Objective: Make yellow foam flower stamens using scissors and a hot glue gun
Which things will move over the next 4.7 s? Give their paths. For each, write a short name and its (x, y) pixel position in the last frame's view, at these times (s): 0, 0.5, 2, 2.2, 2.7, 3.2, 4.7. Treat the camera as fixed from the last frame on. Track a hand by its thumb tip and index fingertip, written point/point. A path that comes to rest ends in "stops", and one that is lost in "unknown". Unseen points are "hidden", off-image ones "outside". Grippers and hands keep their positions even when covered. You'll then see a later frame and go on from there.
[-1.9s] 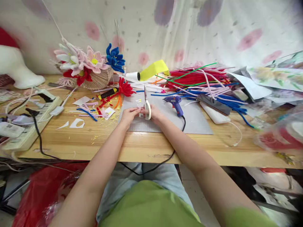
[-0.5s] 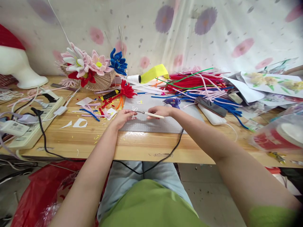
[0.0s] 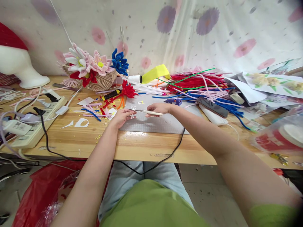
white-handled scissors: (148, 112) (137, 109) (142, 99) (154, 98) (151, 92) (149, 88) (156, 90)
short pale pink pipe cleaner stem: (134, 112) (123, 110) (116, 106) (129, 108) (132, 108) (132, 109) hidden
left hand: (136, 112)/(135, 112) (125, 111)/(125, 110) (118, 102)/(117, 103) (129, 103)/(130, 104) (131, 105)/(132, 105) (132, 105)/(133, 105) (145, 110)/(146, 111)
right hand: (144, 118)/(151, 115) (134, 115)/(142, 112) (136, 102)/(144, 105) (150, 101)/(155, 101) (157, 90)/(156, 84) (155, 89)/(155, 87) (172, 107)/(173, 108)

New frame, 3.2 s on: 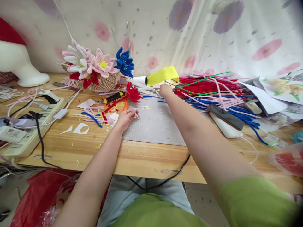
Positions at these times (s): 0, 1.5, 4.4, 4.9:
white-handled scissors: (155, 91) (165, 95) stops
short pale pink pipe cleaner stem: (136, 114) hidden (146, 116) (146, 116)
left hand: (137, 110)/(137, 111) (150, 117)/(151, 117) (114, 106)/(107, 97) unknown
right hand: (161, 92)/(161, 90) (180, 114)/(181, 115) (182, 115)/(185, 113) (182, 115)/(185, 113)

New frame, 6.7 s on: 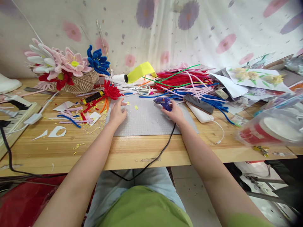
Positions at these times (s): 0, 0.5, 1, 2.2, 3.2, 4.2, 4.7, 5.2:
short pale pink pipe cleaner stem: (128, 112) (128, 113) (129, 113) (129, 113) (129, 114) (123, 115) (122, 115) (129, 113)
left hand: (125, 111)/(125, 98) (127, 113)/(126, 104) (126, 113)/(127, 104) (126, 115)/(125, 105) (126, 115)/(124, 105) (120, 113)/(121, 105) (119, 107)/(115, 99) (129, 112)/(129, 106)
right hand: (161, 110)/(167, 102) (168, 104)/(175, 104) (149, 110)/(150, 111) (132, 112)/(129, 105) (133, 113)/(130, 106) (143, 106)/(145, 100) (139, 108)/(140, 101) (134, 111)/(133, 104)

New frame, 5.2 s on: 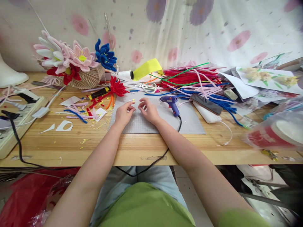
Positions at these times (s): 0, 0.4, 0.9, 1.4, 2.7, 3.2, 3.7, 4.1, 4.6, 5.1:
blue hot glue gun: (170, 102) (170, 102) (169, 101) (155, 107) (154, 108) (155, 108) (163, 104) (169, 102) stops
right hand: (140, 109)/(139, 102) (145, 110)/(141, 109) (167, 109)/(171, 107) (151, 111)/(157, 116) stops

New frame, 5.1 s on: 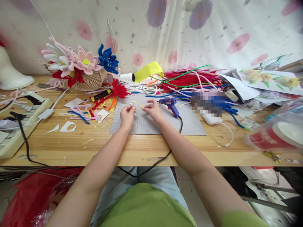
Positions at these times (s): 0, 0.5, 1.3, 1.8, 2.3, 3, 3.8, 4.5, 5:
right hand: (142, 109)/(147, 103) (138, 111)/(142, 104) (137, 109)/(141, 104) (138, 108)/(141, 105) (139, 110)/(141, 106) (139, 110)/(142, 106) (140, 108)/(144, 103) stops

